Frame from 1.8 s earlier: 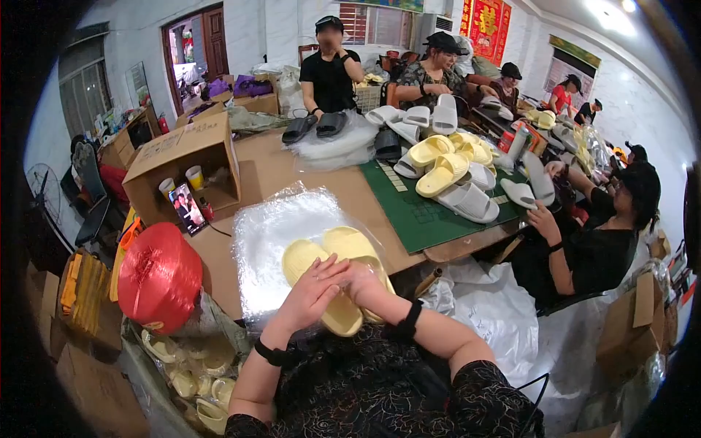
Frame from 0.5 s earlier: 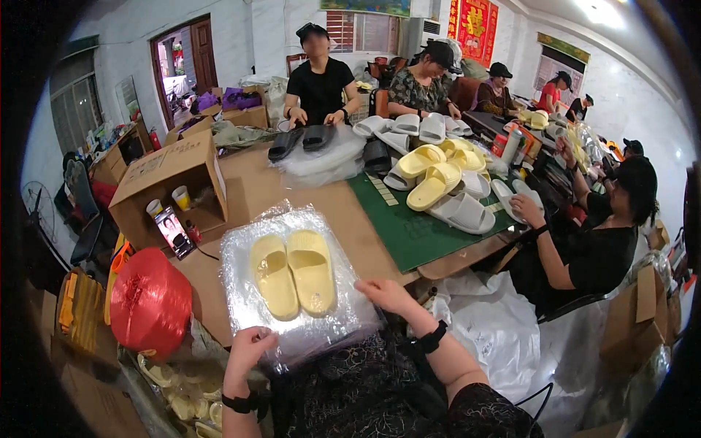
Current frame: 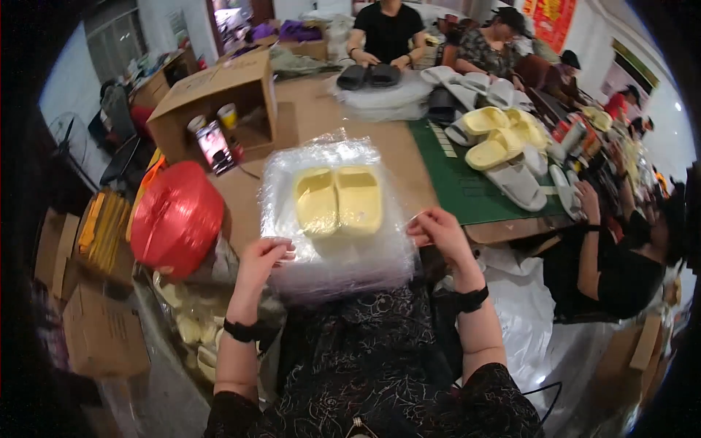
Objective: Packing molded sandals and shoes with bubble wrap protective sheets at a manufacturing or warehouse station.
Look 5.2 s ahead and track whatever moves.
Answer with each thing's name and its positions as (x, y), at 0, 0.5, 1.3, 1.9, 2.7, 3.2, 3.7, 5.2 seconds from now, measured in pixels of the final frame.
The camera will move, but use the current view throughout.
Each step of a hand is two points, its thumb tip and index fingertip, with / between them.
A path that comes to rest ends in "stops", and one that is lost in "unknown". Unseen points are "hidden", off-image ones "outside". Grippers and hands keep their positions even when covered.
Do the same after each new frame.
pair of yellow sandals: (337, 201) (332, 217) (337, 215) (335, 199) (206, 321) (218, 340) (219, 327) (208, 336)
clear plastic bag: (340, 214) (331, 221) (338, 218) (336, 202) (211, 323) (220, 343) (222, 330) (208, 336)
left hand: (283, 245)/(289, 245) (285, 264)/(287, 258) (292, 233)/(295, 230) (305, 255)/(312, 231) (196, 363)/(193, 338) (189, 366)/(200, 358) (218, 361)/(213, 358) (316, 244)/(313, 232)
right hand: (417, 217)/(412, 222) (398, 223)/(404, 226) (368, 245)/(375, 229) (365, 244)/(374, 222) (477, 393)/(471, 385) outside/(482, 432) outside (485, 167)/(511, 177)

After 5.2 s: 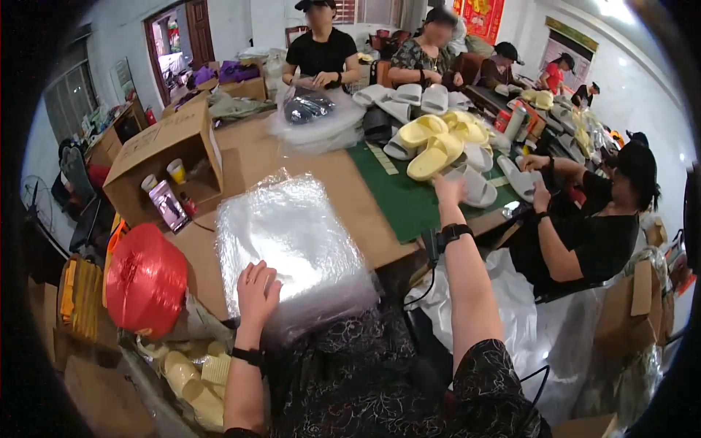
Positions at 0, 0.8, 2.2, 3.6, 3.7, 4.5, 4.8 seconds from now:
pair of light gray sandals: (471, 184) (428, 177) (312, 227) (307, 240) (303, 247) (328, 252) (360, 222)
clear plastic bag: (294, 252) (294, 252) (294, 252) (294, 252) (294, 252) (294, 252) (279, 249)
left hand: (282, 280)/(278, 269) (279, 285)/(273, 272) (279, 284)/(272, 271) (284, 284)/(274, 257) (282, 282)/(272, 254) (293, 297)/(279, 270) (293, 289)/(285, 266)
right hand: (438, 175)/(466, 179) (420, 189)/(442, 175) (345, 197)/(347, 172) (320, 222)/(335, 227) (313, 230)/(329, 234) (327, 245)/(340, 244) (372, 222)/(382, 224)

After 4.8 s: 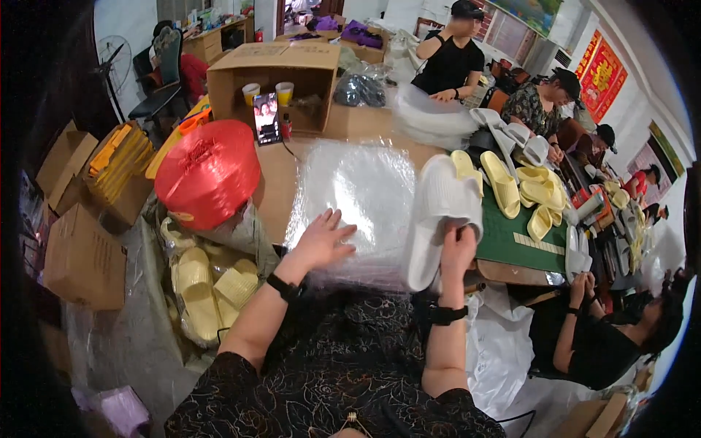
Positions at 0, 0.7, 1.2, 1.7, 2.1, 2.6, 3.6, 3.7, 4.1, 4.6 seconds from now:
pair of light gray sandals: (444, 219) (407, 279) (386, 242) (383, 232) (376, 210) (373, 216) (372, 218) (373, 216) (374, 207) (375, 208)
clear plastic bag: (353, 208) (356, 203) (359, 208) (369, 219) (373, 223) (370, 228) (369, 219) (368, 217) (373, 209) (373, 210)
left hand: (351, 249)/(353, 225) (352, 221)/(360, 202) (365, 240)/(380, 222) (379, 269)/(400, 254) (339, 247)/(354, 224) (304, 266)/(319, 242) (317, 246)/(307, 253) (319, 243)/(306, 252) (327, 252)/(338, 247) (332, 247)/(328, 234)
right hand: (451, 225)/(456, 231) (415, 284)/(424, 280) (387, 242)/(396, 241) (383, 239)/(393, 234) (373, 219)/(389, 205) (441, 279)/(443, 259) (429, 254)/(431, 257) (424, 254)/(432, 256) (391, 258)/(392, 251) (389, 252)/(394, 249)

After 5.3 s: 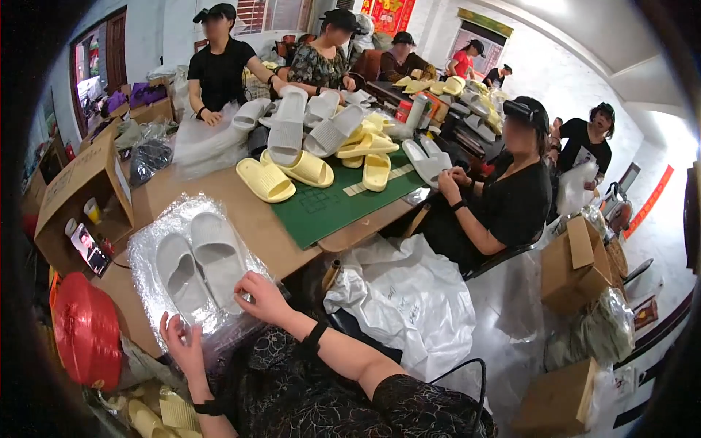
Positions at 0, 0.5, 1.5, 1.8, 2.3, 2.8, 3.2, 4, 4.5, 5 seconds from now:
pair of light gray sandals: (204, 268) (202, 273) (203, 273) (203, 272) (201, 273) (204, 274) (198, 265) (211, 252) (138, 398) (163, 423)
clear plastic bag: (204, 270) (202, 275) (203, 275) (203, 274) (201, 275) (204, 276) (198, 267) (212, 254) (140, 398) (166, 425)
left hand: (195, 332)/(180, 321) (195, 334)/(177, 322) (195, 332)/(166, 313) (196, 332)/(166, 314) (195, 331)/(165, 314) (195, 330)/(174, 310) (193, 311)/(172, 299) (213, 329)/(205, 304) outside/(160, 424) outside/(161, 436)
right hand: (240, 299)/(242, 293) (238, 302)/(239, 294) (238, 302)/(241, 294) (238, 302)/(241, 294) (238, 301)/(240, 293) (238, 302)/(240, 292) (240, 297)/(240, 280) (243, 303)/(255, 269) (244, 299)/(238, 278) (229, 301)/(234, 283)

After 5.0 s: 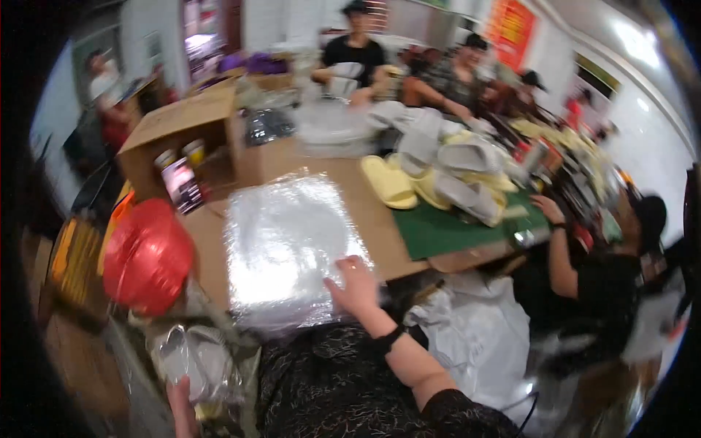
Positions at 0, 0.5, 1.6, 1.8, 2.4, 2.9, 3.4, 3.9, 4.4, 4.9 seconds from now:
pair of light gray sandals: (195, 361) (182, 352) (191, 360) stops
clear plastic bag: (197, 364) (184, 353) (191, 360) stops
stack of clear plastic bags: (655, 318) (655, 318) (655, 318) (655, 318) (655, 318) (655, 318) (655, 318) (533, 290) (469, 329) (363, 249)
left hand: (185, 381)/(179, 367) (147, 374)/(154, 368) (300, 317)/(297, 280) (294, 282)/(294, 263) (287, 291)/(288, 265) (352, 221)/(368, 219) (371, 141)/(379, 89) (487, 228)/(491, 176) (409, 268)/(412, 264) (288, 239)/(296, 240)
right hand: (327, 280)/(339, 265) (331, 280)/(344, 263) (328, 278)/(341, 262) (330, 279)/(343, 263) (339, 241)/(349, 221) (396, 333)/(388, 328) (523, 295)/(510, 286) (591, 306)/(576, 298) (584, 315)/(565, 298) (481, 267)/(466, 261)

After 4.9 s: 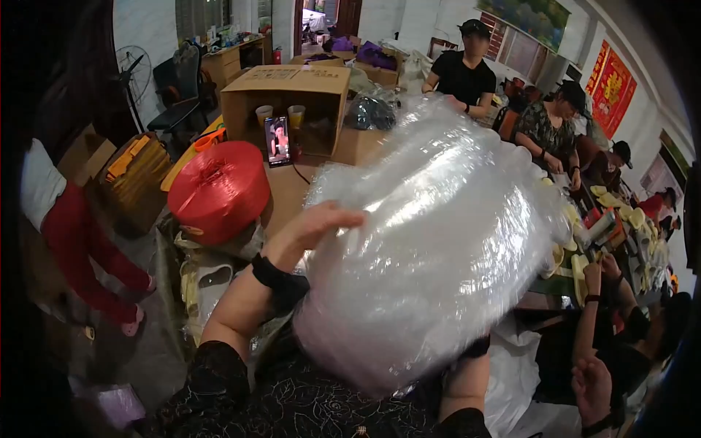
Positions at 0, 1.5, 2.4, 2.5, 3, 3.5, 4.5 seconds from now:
stack of clear plastic bags: (427, 246) (349, 234) (333, 224) (333, 224) (333, 224) (333, 224) (359, 233)
green woven sack: (197, 279) (197, 279) (173, 304) (170, 301) (142, 315) (129, 324) (159, 307)
left hand: (357, 219)/(363, 222) (241, 285)/(223, 259) (221, 334)/(220, 331) (212, 337)/(210, 335) (148, 394)/(139, 391) (149, 385)/(140, 384) (284, 224)/(271, 206)
right hand: (521, 301)/(509, 291) (365, 241)/(376, 210) (216, 228)/(197, 189) (216, 228)/(197, 188) (221, 230)/(202, 193) (223, 231)/(202, 193) (409, 231)/(431, 216)

